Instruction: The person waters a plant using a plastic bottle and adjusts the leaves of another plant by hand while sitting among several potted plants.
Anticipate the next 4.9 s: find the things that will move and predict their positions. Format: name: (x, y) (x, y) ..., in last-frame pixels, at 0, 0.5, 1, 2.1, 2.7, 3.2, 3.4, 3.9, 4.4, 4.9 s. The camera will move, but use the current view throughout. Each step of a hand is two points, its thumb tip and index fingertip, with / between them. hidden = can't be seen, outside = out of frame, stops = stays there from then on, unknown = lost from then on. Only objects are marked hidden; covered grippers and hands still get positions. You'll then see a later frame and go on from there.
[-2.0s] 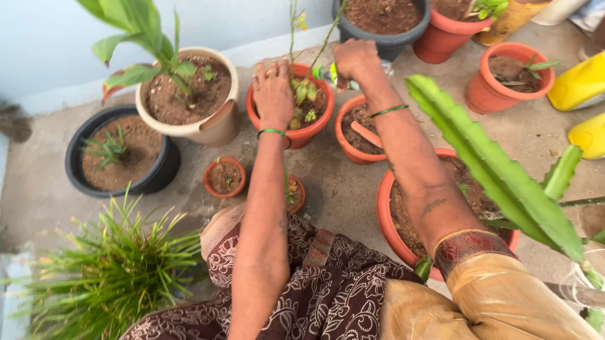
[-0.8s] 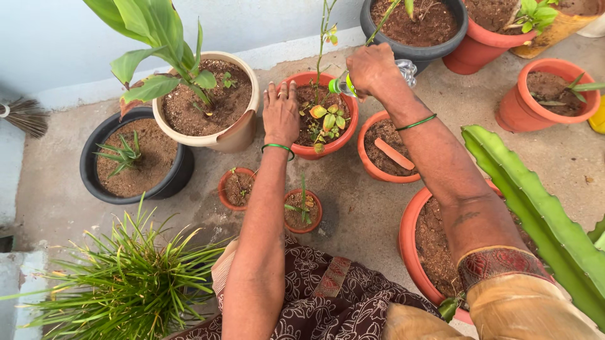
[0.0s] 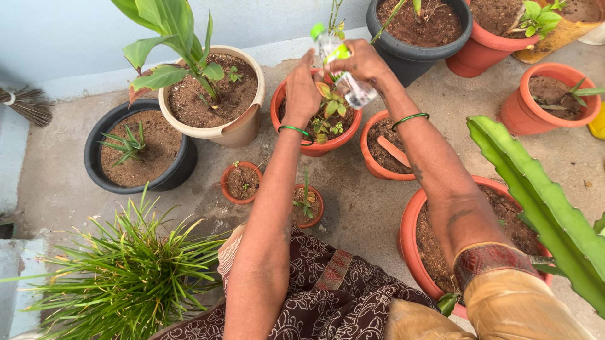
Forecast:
clear plastic bottle with green cap: (342, 66) (304, 43) (285, 62) (278, 91) (268, 94) (265, 90) (264, 90) (273, 84) (289, 83) (302, 86)
left hand: (320, 73)/(311, 46) (325, 85)/(286, 33) (292, 88)/(273, 65) (276, 91)/(274, 87) (266, 93)/(265, 87) (267, 92)/(261, 86) (265, 92)/(259, 85) (278, 87)/(269, 86) (293, 84)/(289, 79) (302, 88)/(302, 84)
right hand: (326, 71)/(334, 57) (308, 31)/(299, 29) (370, 30)/(354, 33) (358, 111)/(350, 108) (358, 108)/(355, 104) (349, 83)/(347, 77) (351, 78)/(350, 74) (358, 76)/(355, 73) (367, 75)/(363, 72) (374, 79)/(370, 76)

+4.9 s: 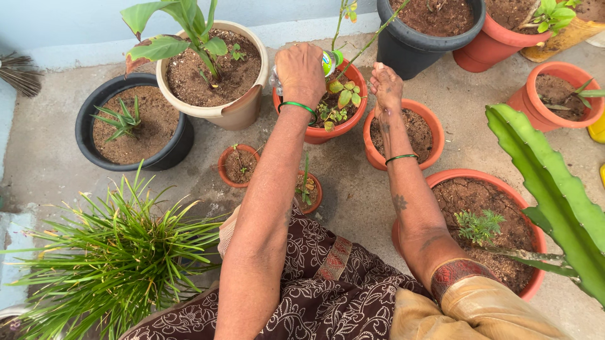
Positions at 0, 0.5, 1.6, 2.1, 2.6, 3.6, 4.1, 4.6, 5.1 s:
clear plastic bottle with green cap: (308, 68) (313, 64) (274, 64) (286, 59) (315, 63) (322, 68) (314, 68) (304, 61) (293, 65)
left hand: (307, 71)/(308, 66) (312, 65)/(311, 64) (281, 70)/(275, 62) (294, 61)/(285, 63) (317, 66)/(315, 65) (330, 83)/(316, 63) (318, 75)/(316, 54) (316, 62)/(309, 51) (304, 66)/(298, 64)
right hand: (379, 68)/(375, 65) (382, 67)/(378, 64) (381, 73)/(376, 72) (381, 72)/(376, 69) (381, 71)/(375, 69) (361, 54)/(353, 42) (353, 51)/(348, 46) (370, 35)/(355, 42) (387, 44)/(380, 56)

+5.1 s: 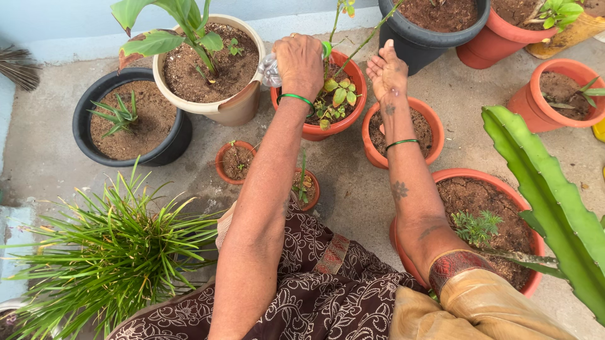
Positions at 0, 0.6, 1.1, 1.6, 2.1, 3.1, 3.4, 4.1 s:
clear plastic bottle with green cap: (294, 61) (305, 61) (289, 57) (283, 54) (268, 56) (283, 42) (288, 39) (305, 50)
left hand: (305, 63)/(299, 61) (316, 61)/(316, 58) (299, 56)/(296, 56) (295, 52)/(292, 46) (278, 54)/(274, 53) (294, 40)/(289, 32) (298, 35)/(294, 23) (316, 47)/(313, 46)
right hand: (389, 41)/(382, 53) (395, 42)/(384, 51) (377, 39)/(367, 46) (378, 47)/(365, 56) (367, 54)/(356, 60) (342, 41)/(351, 32) (343, 46)/(349, 37) (364, 55)/(368, 46)

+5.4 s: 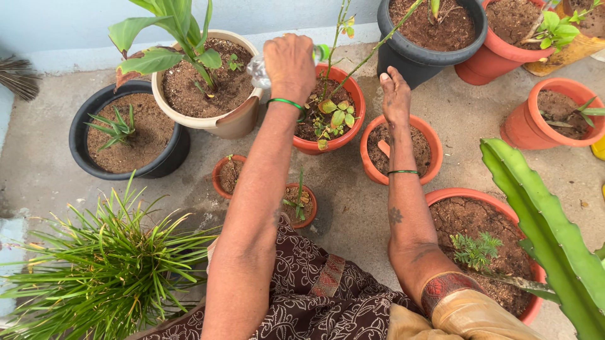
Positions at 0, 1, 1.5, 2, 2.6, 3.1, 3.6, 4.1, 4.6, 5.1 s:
clear plastic bottle with green cap: (288, 63) (293, 65) (309, 71) (312, 80) (316, 76) (313, 78) (299, 76) (287, 79) (288, 77) (308, 82)
left hand: (300, 60)/(296, 61) (308, 63)/(303, 65) (316, 61)/(313, 66) (325, 88)/(315, 72) (330, 80)/(326, 67) (325, 76)/(320, 79) (308, 72)/(303, 77) (300, 77)/(297, 74) (300, 73)/(297, 78) (322, 80)/(317, 81)
right hand: (384, 75)/(391, 68) (360, 75)/(364, 66) (359, 75)/(360, 67) (358, 65)/(342, 64) (363, 60)/(354, 67) (365, 67)/(364, 61) (373, 66)/(371, 58) (380, 63)/(377, 58) stops

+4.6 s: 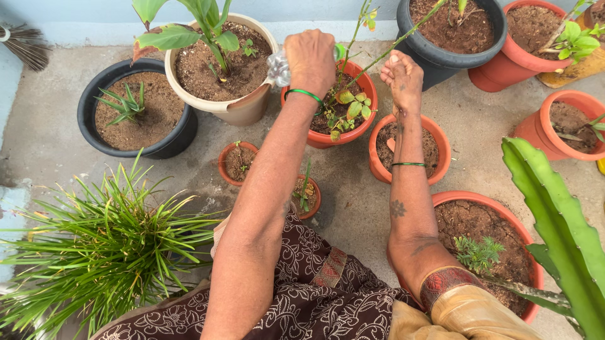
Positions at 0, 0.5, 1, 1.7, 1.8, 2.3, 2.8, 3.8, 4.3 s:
clear plastic bottle with green cap: (305, 61) (325, 67) (308, 62) (284, 61) (293, 61) (328, 66) (298, 60) (196, 67) (167, 80)
left hand: (317, 59)/(314, 63) (340, 66)/(335, 67) (321, 58)/(315, 63) (302, 51)/(296, 55) (310, 55)/(305, 57) (342, 63)/(341, 66) (313, 50)/(313, 47) (204, 55)/(203, 62) (180, 65)/(177, 63)
right hand: (394, 57)/(392, 53) (394, 58)/(392, 53) (394, 58)/(391, 55) (401, 59)/(400, 55) (403, 59)/(404, 55) (405, 64)/(406, 58) (405, 66)/(406, 60) (301, 63)/(298, 31) (251, 51)/(254, 39)

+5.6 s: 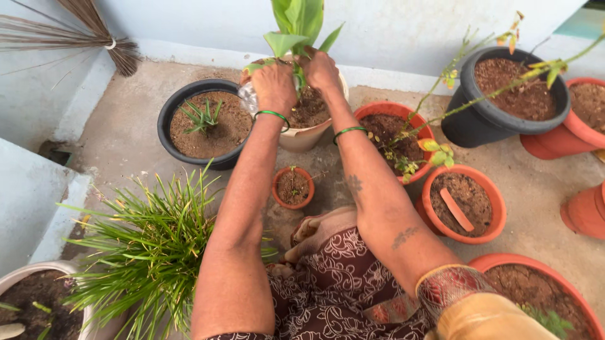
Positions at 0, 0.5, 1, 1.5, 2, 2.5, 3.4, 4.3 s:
left hand: (283, 85)/(282, 84) (285, 84)/(288, 83) (286, 84)/(285, 83) (285, 87)/(283, 90) (282, 93)/(279, 94) (288, 93)/(277, 99) (278, 85)/(278, 85) (281, 88)/(281, 85)
right hand: (298, 58)/(306, 48) (309, 66)/(316, 48) (316, 64)/(317, 50) (321, 69)/(324, 66) (314, 76)/(316, 68) (322, 67)/(323, 68) (281, 138)/(282, 118) (271, 126)/(269, 120)

